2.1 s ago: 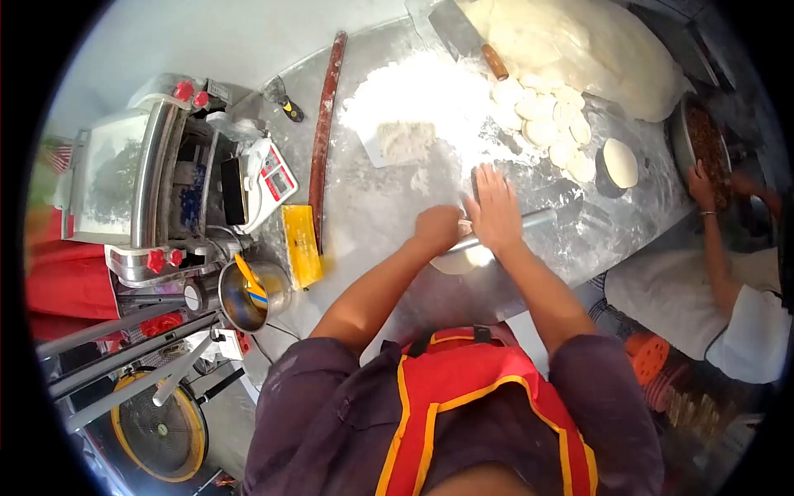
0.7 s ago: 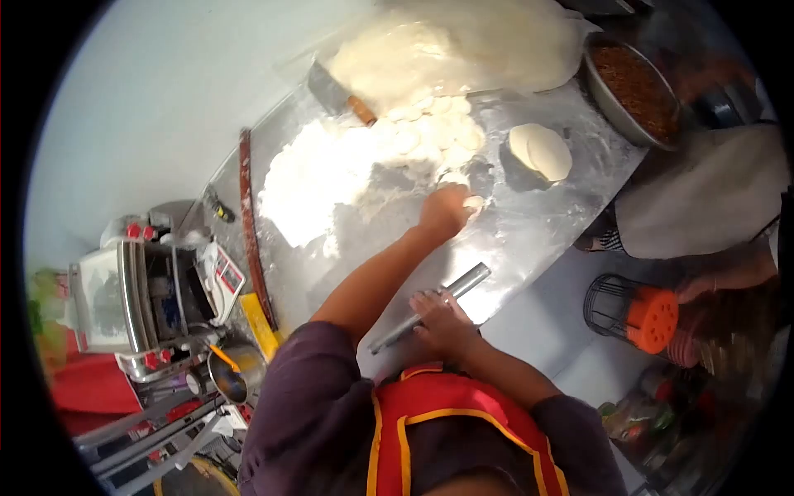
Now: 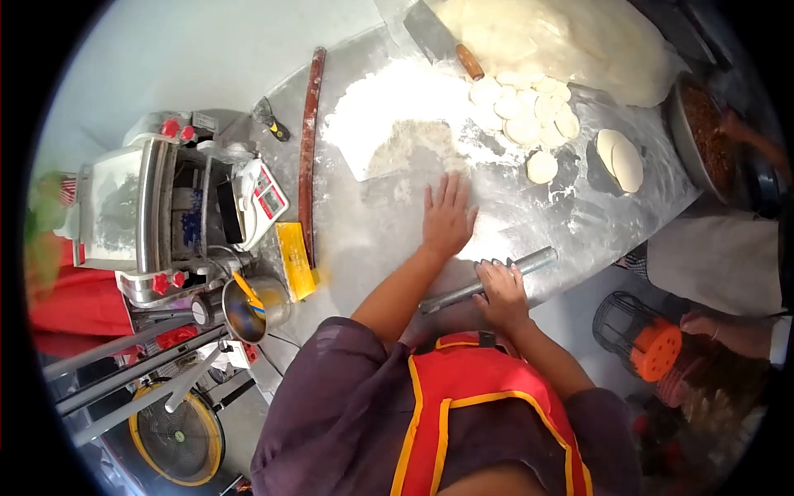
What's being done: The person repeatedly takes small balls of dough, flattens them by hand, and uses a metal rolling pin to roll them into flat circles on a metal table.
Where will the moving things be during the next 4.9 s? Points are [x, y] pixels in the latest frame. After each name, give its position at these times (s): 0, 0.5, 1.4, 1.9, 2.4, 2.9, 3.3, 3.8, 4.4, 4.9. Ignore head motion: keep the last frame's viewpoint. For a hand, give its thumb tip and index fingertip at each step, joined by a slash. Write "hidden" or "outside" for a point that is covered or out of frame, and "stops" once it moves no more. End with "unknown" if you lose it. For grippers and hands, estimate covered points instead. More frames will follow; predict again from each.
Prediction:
metal rolling pin: [489, 280] [490, 281] [463, 229] [466, 197] [473, 249] [477, 279] [489, 286] [487, 283] [492, 287] [486, 261]
round piece of dough: hidden hidden [454, 230] [459, 201] [461, 207] [400, 197] [419, 219] [410, 184] [456, 248] [458, 246]
left hand: [476, 209]/[466, 181] [481, 177]/[468, 149] [437, 208]/[416, 181] [447, 166]/[427, 136] [461, 194]/[449, 180] [388, 194]/[374, 185] [410, 218]/[400, 210] [396, 180]/[383, 166] [454, 236]/[452, 224] [461, 226]/[456, 219]
right hand: [476, 297]/[480, 267] [474, 303]/[478, 269] [491, 220]/[502, 191] [491, 184]/[502, 158] [485, 262]/[483, 245] [492, 290]/[489, 272] [504, 294]/[498, 278] [500, 290]/[497, 275] [497, 291]/[507, 264] [475, 244]/[489, 220]

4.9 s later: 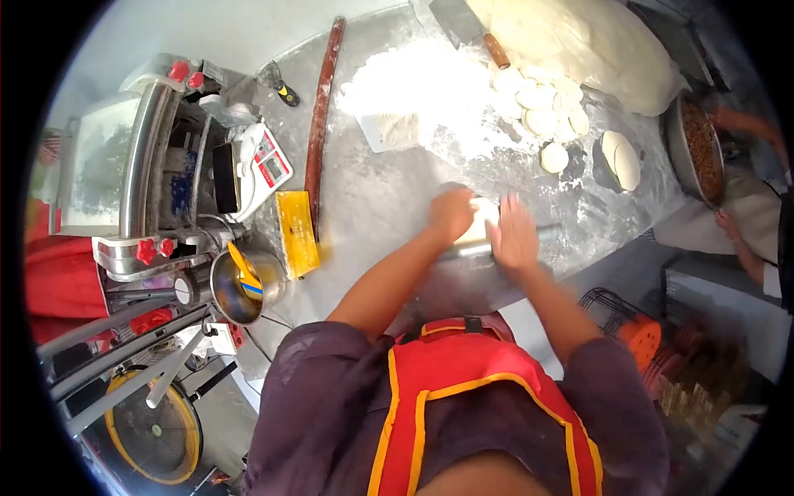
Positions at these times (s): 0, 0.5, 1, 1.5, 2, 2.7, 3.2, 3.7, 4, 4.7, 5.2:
metal rolling pin: [501, 242] [495, 261] [494, 263] [495, 265] [495, 268] [491, 234] [504, 267] [503, 264] [504, 265] stops
round piece of dough: [475, 226] [472, 230] [468, 231] [462, 237] [460, 234] [461, 223] [578, 193] [616, 166] stops
round piece of dough: [553, 157] [553, 157] [553, 157] [553, 157] [553, 157] [553, 157] [553, 157] [488, 213] [495, 203] [518, 208] [509, 224]
left hand: [477, 206]/[471, 199] [465, 216]/[460, 207] [455, 211]/[451, 207] [449, 214]/[446, 208] [444, 214]/[438, 205] [456, 224]/[446, 214] [582, 178]/[578, 169] [495, 221]/[505, 200] [502, 211]/[502, 187] [511, 220]/[522, 210] [508, 220]/[517, 192]
right hand: [492, 224]/[506, 202] [488, 251]/[502, 224] [486, 250]/[501, 224] [483, 263]/[496, 236] [487, 269]/[497, 240] [468, 195]/[486, 167] [483, 280]/[490, 247] stops

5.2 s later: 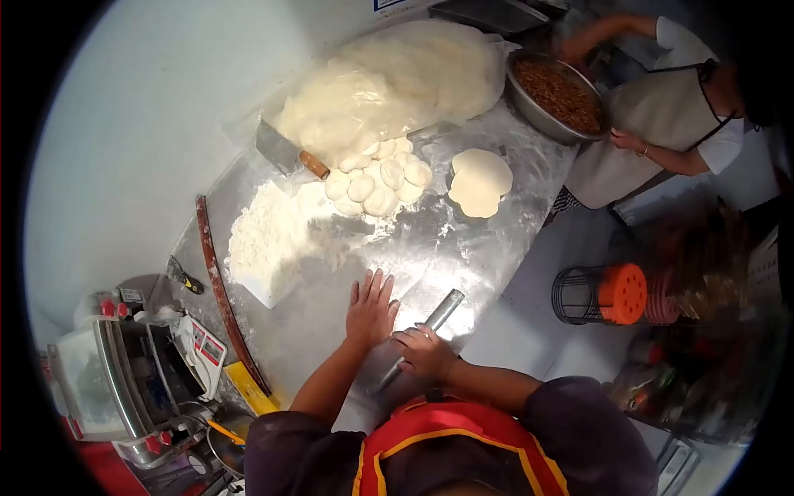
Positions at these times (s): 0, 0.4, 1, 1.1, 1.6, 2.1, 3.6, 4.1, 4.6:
metal rolling pin: [419, 340] [415, 343] [402, 338] [396, 324] [389, 314] [422, 343] [402, 305] [401, 309] [392, 303]
round piece of dough: [397, 310] [397, 326] [382, 334] [381, 326] [375, 313] [388, 322] [384, 318] [378, 321] [377, 320]
left hand: [397, 306]/[389, 278] [386, 298]/[374, 276] [374, 354]/[352, 334] [364, 325]/[340, 304] [362, 321]/[336, 297] [372, 307]/[366, 298] [380, 304]/[372, 300] [373, 310]/[367, 309] [374, 308]/[372, 308]
right hand: [401, 365]/[395, 342] [412, 364]/[397, 344] [412, 335]/[411, 307] [400, 308]/[402, 279] [396, 311]/[400, 277] [437, 346]/[433, 334] [372, 281]/[380, 257] [363, 279]/[371, 254] [357, 283]/[364, 257]

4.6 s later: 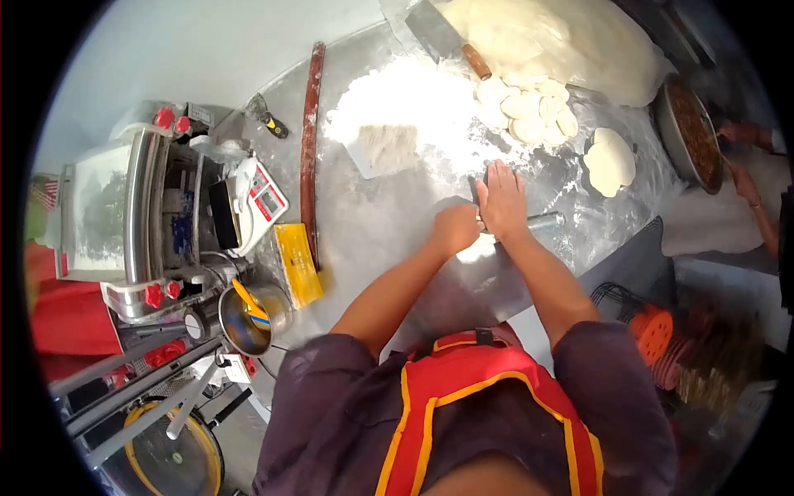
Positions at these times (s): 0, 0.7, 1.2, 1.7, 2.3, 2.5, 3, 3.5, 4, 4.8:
metal rolling pin: [502, 228] [504, 283] [502, 281] [500, 275] [505, 278] [506, 276] [507, 277] [505, 276] [500, 275] [488, 194]
round piece of dough: [475, 238] [458, 251] [455, 252] [455, 259] [555, 201] [609, 162] stops
round piece of dough: hidden hidden hidden hidden hidden [523, 108] [509, 152] [506, 184] [502, 218] [479, 205]
left hand: [481, 224]/[475, 224] [449, 232]/[448, 225] [440, 230]/[437, 227] [445, 238]/[442, 238] [562, 182]/[560, 176] [541, 129]/[541, 118] [517, 169]/[516, 151] [515, 226]/[517, 196] [509, 213]/[508, 184] [474, 158]/[456, 125]
right hand: [478, 192]/[493, 171] [493, 278]/[503, 246] [489, 279]/[501, 251] [486, 268]/[498, 240] [490, 291]/[497, 256] [491, 287]/[496, 256] [491, 286]/[496, 258] [489, 285]/[494, 260] [500, 290]/[501, 261] [512, 158]/[524, 131]

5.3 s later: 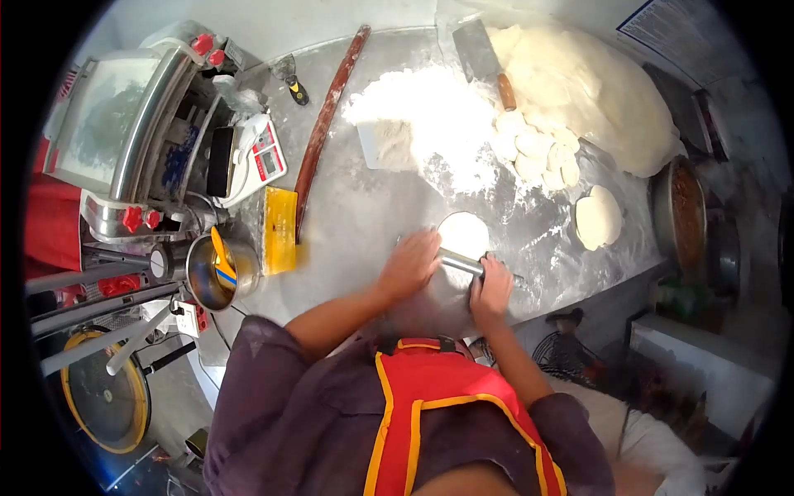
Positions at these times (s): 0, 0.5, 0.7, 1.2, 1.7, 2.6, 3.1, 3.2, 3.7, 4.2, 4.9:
metal rolling pin: [460, 262] [479, 302] [490, 262] [487, 262] [486, 254] [475, 261] [473, 260] [474, 249] [473, 252] [473, 257] [475, 295]
round piece of dough: [462, 241] [463, 263] [464, 255] [459, 255] [456, 254] [444, 250] [443, 251] [443, 258] [438, 254] [429, 261] [587, 223]
left hand: [439, 266]/[439, 233] [453, 254]/[451, 241] [473, 244]/[466, 233] [464, 245]/[458, 237] [465, 242]/[457, 235] [446, 245]/[441, 238] [444, 241]/[439, 234] [458, 239]/[449, 234] [453, 242]/[444, 234] [445, 249]/[439, 240] [540, 149]/[543, 140]
right hand: [473, 284]/[484, 262] [483, 298]/[495, 278] [489, 224]/[506, 209] [480, 223]/[497, 207] [473, 212]/[493, 196] [461, 231]/[479, 211] [459, 228]/[477, 209] [460, 206]/[477, 189] [455, 206]/[474, 187] [451, 224]/[470, 201] [454, 302]/[466, 275]

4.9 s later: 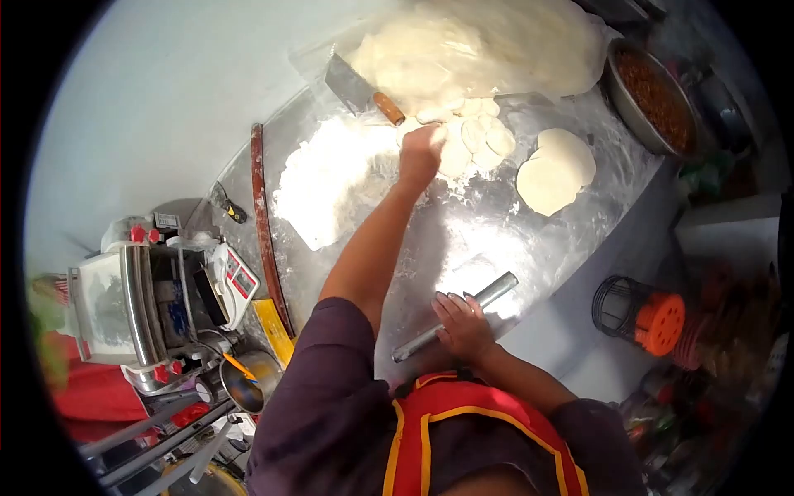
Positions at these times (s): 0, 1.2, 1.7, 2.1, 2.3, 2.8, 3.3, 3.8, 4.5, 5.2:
metal rolling pin: [455, 317] [451, 320] [426, 316] [402, 243] [399, 253] [439, 303] [438, 266] [435, 271] [447, 322] [427, 275]
round piece of dough: [434, 136] hidden [409, 300] [398, 256] [396, 263] [408, 281] [421, 281] [415, 283] [411, 294] [409, 286]
left hand: [447, 141]/[445, 130] [458, 254]/[447, 220] [396, 326]/[376, 302] [378, 203]/[356, 179] [379, 222]/[354, 198] [402, 262]/[393, 247] [420, 267]/[417, 260] [418, 270]/[413, 265] [391, 288]/[390, 279] [409, 276]/[407, 273]
right hand: [439, 332]/[437, 304] [436, 337]/[433, 307] [439, 320]/[438, 297] [425, 199]/[429, 169] [418, 221]/[422, 188] [459, 310]/[448, 293] [409, 231]/[418, 207] [405, 243]/[414, 217] [437, 315]/[440, 285] [394, 248]/[403, 219]

